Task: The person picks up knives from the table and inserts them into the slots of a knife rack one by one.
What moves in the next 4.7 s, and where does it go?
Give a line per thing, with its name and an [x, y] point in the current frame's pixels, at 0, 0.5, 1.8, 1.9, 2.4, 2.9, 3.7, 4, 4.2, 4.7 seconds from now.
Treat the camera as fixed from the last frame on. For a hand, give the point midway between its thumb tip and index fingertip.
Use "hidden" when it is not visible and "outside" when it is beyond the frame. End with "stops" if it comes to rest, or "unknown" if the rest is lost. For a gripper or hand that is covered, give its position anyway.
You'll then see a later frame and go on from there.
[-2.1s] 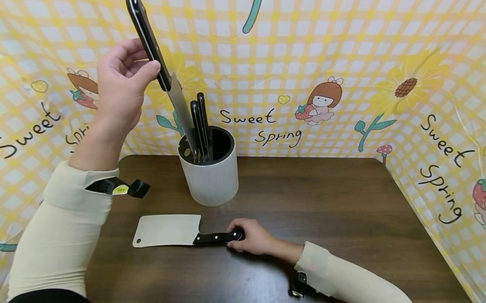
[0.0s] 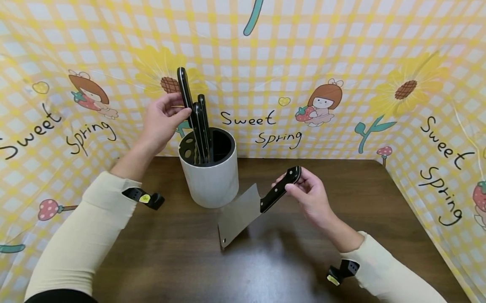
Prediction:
black-handled steel cleaver: [252, 206] [274, 200] [297, 164] [298, 162] [296, 154] [291, 147] [277, 147] [276, 148] [274, 150] [268, 154]
left hand: [183, 105] [187, 117] [183, 121] [181, 118] [181, 105] [222, 110] [270, 128] [271, 129] [270, 129] [266, 130]
right hand: [275, 180] [295, 170] [309, 129] [309, 126] [306, 115] [298, 108] [276, 108] [275, 109] [274, 108] [271, 105]

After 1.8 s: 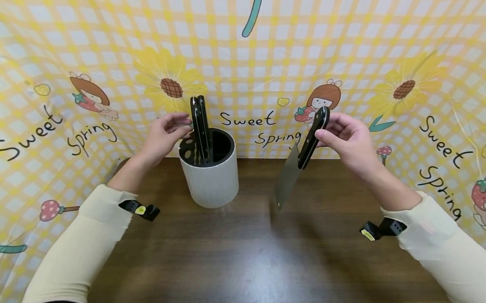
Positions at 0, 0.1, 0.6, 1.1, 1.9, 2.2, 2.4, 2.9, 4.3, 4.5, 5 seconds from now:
black-handled steel cleaver: [295, 164] [296, 161] [294, 154] [289, 147] [275, 147] [274, 148] [273, 150] [267, 154] [201, 143] [194, 138] [180, 121]
left hand: [183, 121] [180, 119] [180, 106] [221, 111] [269, 128] [269, 129] [269, 129] [265, 130] [187, 110] [179, 105] [161, 88]
right hand: [307, 129] [307, 126] [304, 115] [296, 108] [275, 108] [274, 109] [272, 109] [269, 106] [232, 141] [227, 146] [223, 148]

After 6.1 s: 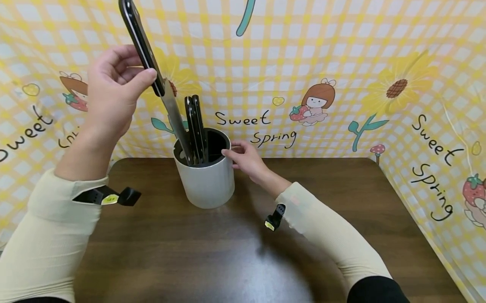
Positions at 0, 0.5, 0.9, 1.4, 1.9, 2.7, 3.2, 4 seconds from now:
black-handled steel cleaver: [166, 96] [171, 100] [177, 111] [182, 123] [185, 131] [186, 140] stops
left hand: [144, 66] [154, 72] [162, 85] [172, 102] [175, 116] [177, 134] [177, 139] [154, 131]
right hand: [219, 147] [219, 148] [218, 147] [219, 148] [218, 148] [219, 148] [219, 148] [238, 135]

